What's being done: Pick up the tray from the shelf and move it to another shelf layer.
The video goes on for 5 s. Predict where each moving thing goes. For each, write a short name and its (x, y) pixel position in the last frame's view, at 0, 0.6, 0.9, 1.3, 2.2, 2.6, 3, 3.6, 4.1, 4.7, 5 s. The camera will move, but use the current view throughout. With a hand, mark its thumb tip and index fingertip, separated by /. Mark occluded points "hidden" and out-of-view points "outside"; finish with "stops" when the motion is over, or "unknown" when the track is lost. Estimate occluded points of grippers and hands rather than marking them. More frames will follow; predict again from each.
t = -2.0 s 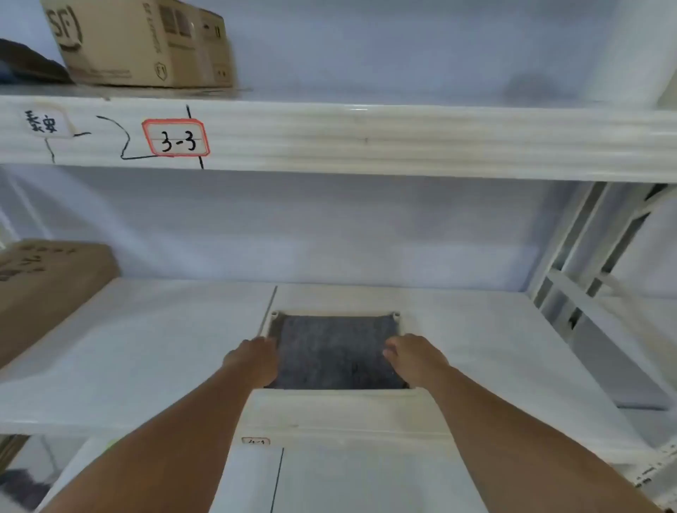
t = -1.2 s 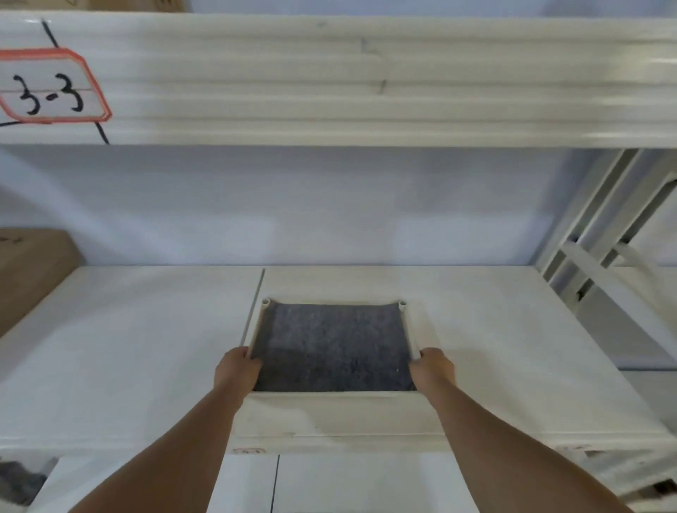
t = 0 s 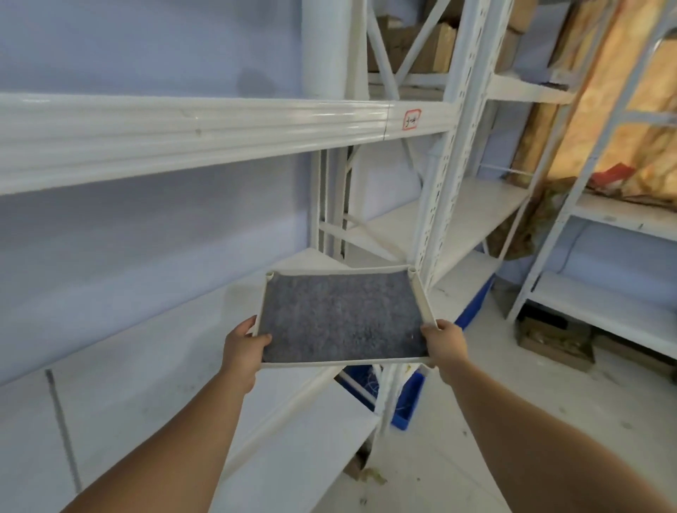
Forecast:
white tray with grey liner: (342, 317) (468, 336) (580, 345) outside outside outside outside outside outside outside outside
left hand: (270, 336)/(257, 317) (390, 330)/(384, 311) (472, 332)/(465, 308) (644, 315)/(627, 288) outside outside outside outside outside outside outside
right hand: (426, 327)/(419, 330) (565, 389)/(554, 383) outside outside outside outside outside outside outside outside outside

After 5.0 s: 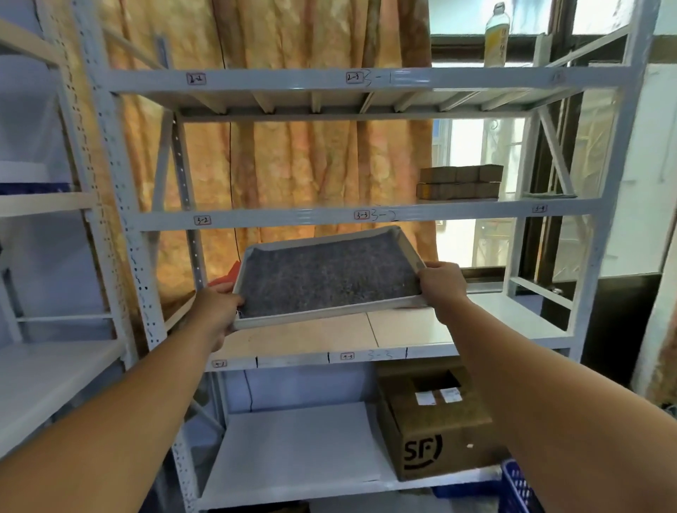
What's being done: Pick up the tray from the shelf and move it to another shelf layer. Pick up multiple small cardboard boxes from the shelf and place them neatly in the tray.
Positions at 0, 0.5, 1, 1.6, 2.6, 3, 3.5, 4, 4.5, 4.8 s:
white tray with grey liner: (327, 277) (330, 227) (338, 206) (364, 186) (368, 189) (372, 195) (374, 196) (363, 194) stops
left hand: (243, 297)/(241, 279) (268, 238)/(270, 226) (287, 215)/(290, 206) (316, 195)/(321, 192) (329, 193)/(328, 192) (333, 198)/(332, 196) (335, 200)/(334, 202) (346, 177)/(343, 173) (413, 151)/(415, 142) (442, 158)/(439, 155)
right hand: (424, 273)/(414, 267) (407, 228)/(404, 229) (403, 209)/(398, 209) (417, 187)/(412, 191) (419, 188)/(421, 187) (417, 194)/(419, 193) (414, 190)/(416, 191) (413, 175)/(412, 178) (430, 150)/(432, 143) (462, 153)/(458, 159)

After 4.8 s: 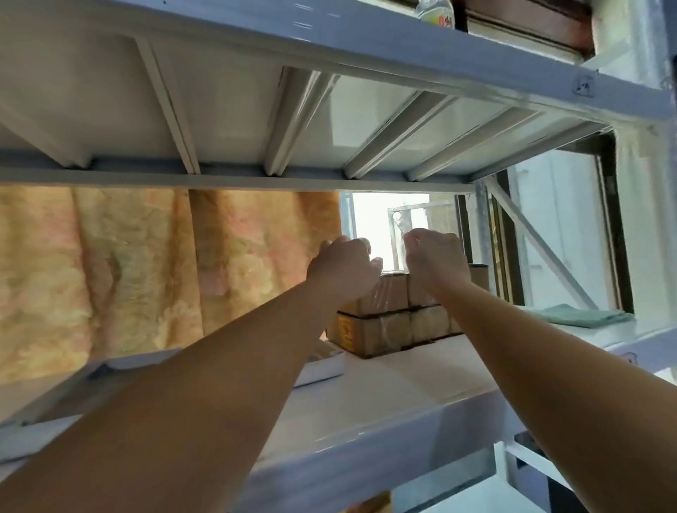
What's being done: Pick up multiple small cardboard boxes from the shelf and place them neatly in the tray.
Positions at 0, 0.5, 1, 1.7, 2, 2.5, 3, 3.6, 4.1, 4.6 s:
small cardboard box: (372, 294) (368, 295) (371, 301) (367, 289) (339, 278) (299, 295) (226, 310) (112, 362) (106, 377) (102, 377)
small cardboard box: (425, 290) (428, 289) (423, 293) (411, 288) (399, 288) (398, 290) (319, 278) (221, 340) (219, 346) (216, 349)
left hand: (376, 256)/(365, 250) (410, 293)/(397, 270) (408, 281)/(391, 272) (390, 268)/(384, 270) (366, 257)/(351, 253) (329, 269)/(316, 272) (277, 280)/(251, 286) (176, 328)/(148, 340) (170, 336)/(146, 353) (161, 337)/(132, 356)
right hand: (415, 243)/(406, 256) (422, 274)/(408, 265) (402, 273)/(407, 274) (397, 281)/(403, 262) (369, 271)/(393, 268) (375, 287)/(389, 275) (279, 263)/(305, 256) (172, 325)/(190, 322) (176, 326)/(204, 320) (171, 332)/(203, 320)

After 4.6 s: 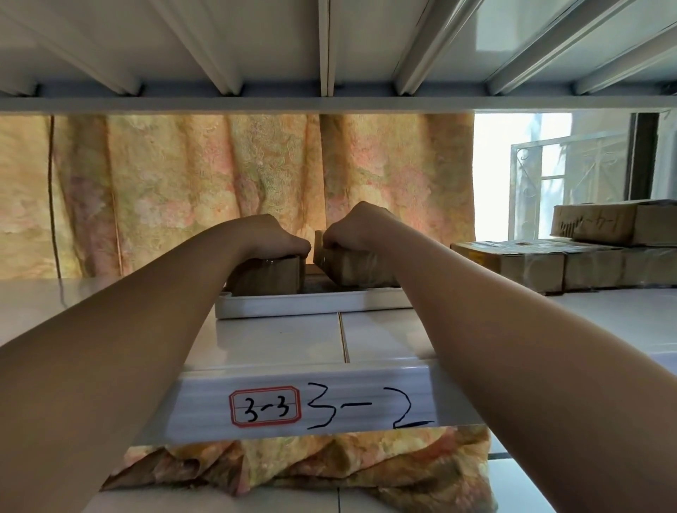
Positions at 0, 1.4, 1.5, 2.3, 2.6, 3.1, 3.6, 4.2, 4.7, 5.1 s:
small cardboard box: (355, 264) (336, 273) stops
small cardboard box: (616, 224) (616, 224) (616, 224) (616, 224) (616, 224) (630, 226) (610, 208) (526, 190) (403, 235) (402, 264)
small cardboard box: (513, 265) (513, 265) (513, 265) (513, 265) (513, 265) (510, 273) (520, 228) (474, 166) (308, 200) (274, 232)
left hand: (308, 248)/(285, 263) (303, 244)/(283, 255) (303, 245)/(282, 257) (426, 201)/(414, 193) (536, 220)/(515, 230) (550, 249)/(514, 245) (549, 202)/(502, 193) (498, 157)/(451, 133) (352, 178)/(317, 163) (325, 199)/(288, 208)
right hand: (318, 244)/(339, 239) (325, 253)/(345, 254) (324, 254)/(345, 254) (435, 198)/(442, 199) (579, 188)/(589, 192) (591, 215)/(617, 192) (583, 199)/(599, 191) (500, 175)/(509, 158) (380, 225)/(403, 220) (361, 235)/(397, 249)

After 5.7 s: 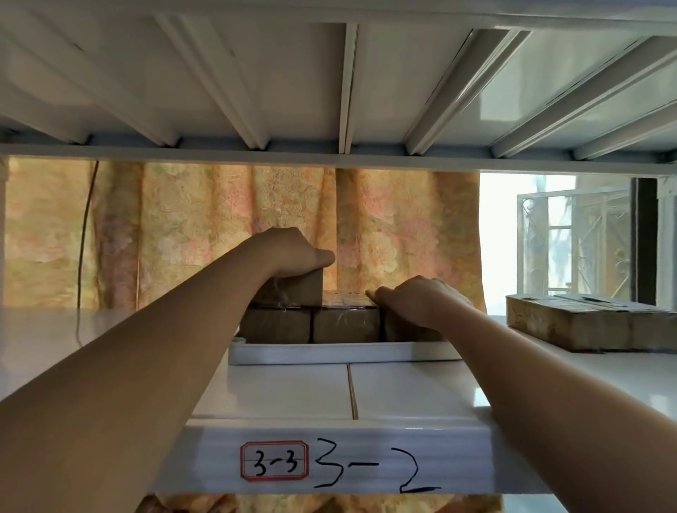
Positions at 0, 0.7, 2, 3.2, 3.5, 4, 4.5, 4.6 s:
small cardboard box: (577, 323) (577, 323) (577, 323) (577, 323) (577, 323) (585, 333) (585, 304) (586, 293)
left hand: (331, 255)/(299, 268) (339, 258)/(298, 276) (331, 253)/(300, 253) (555, 276)/(546, 290) (611, 299)/(575, 303) (630, 310)/(570, 315) (616, 280)/(564, 262) (617, 275)/(565, 257)
right hand: (371, 286)/(398, 306) (387, 301)/(401, 307) (393, 294)/(391, 292) (610, 276)/(621, 286) (597, 298)/(591, 295) (600, 304)/(606, 308) (606, 313)/(615, 323) (606, 302)/(614, 313)

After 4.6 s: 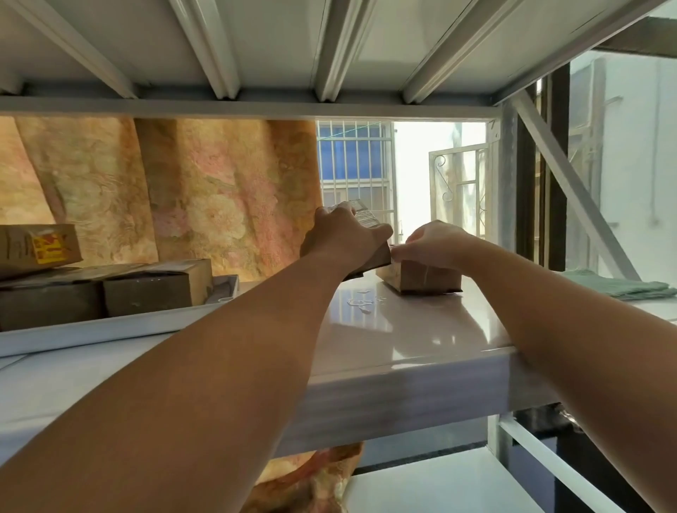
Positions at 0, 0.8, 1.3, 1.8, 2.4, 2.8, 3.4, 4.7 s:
small cardboard box: (361, 243) (354, 242) (327, 242) (267, 229) (54, 209) (57, 229) (68, 251) (61, 255)
small cardboard box: (423, 272) (411, 239) (403, 238) (354, 224) (184, 211) (153, 234) (173, 240) (153, 250)
left hand: (384, 222)/(355, 207) (384, 209)/(338, 213) (367, 222)/(328, 218) (302, 191)/(273, 202) (114, 178)/(71, 172) (112, 189)/(81, 193) (125, 219)/(98, 221) (94, 247)/(72, 224)
right hand: (390, 250)/(405, 261) (386, 225)/(396, 211) (382, 224)/(391, 212) (312, 207)/(344, 204) (136, 180)/(195, 197) (108, 200)/(172, 213) (136, 205)/(188, 234) (131, 203)/(175, 238)

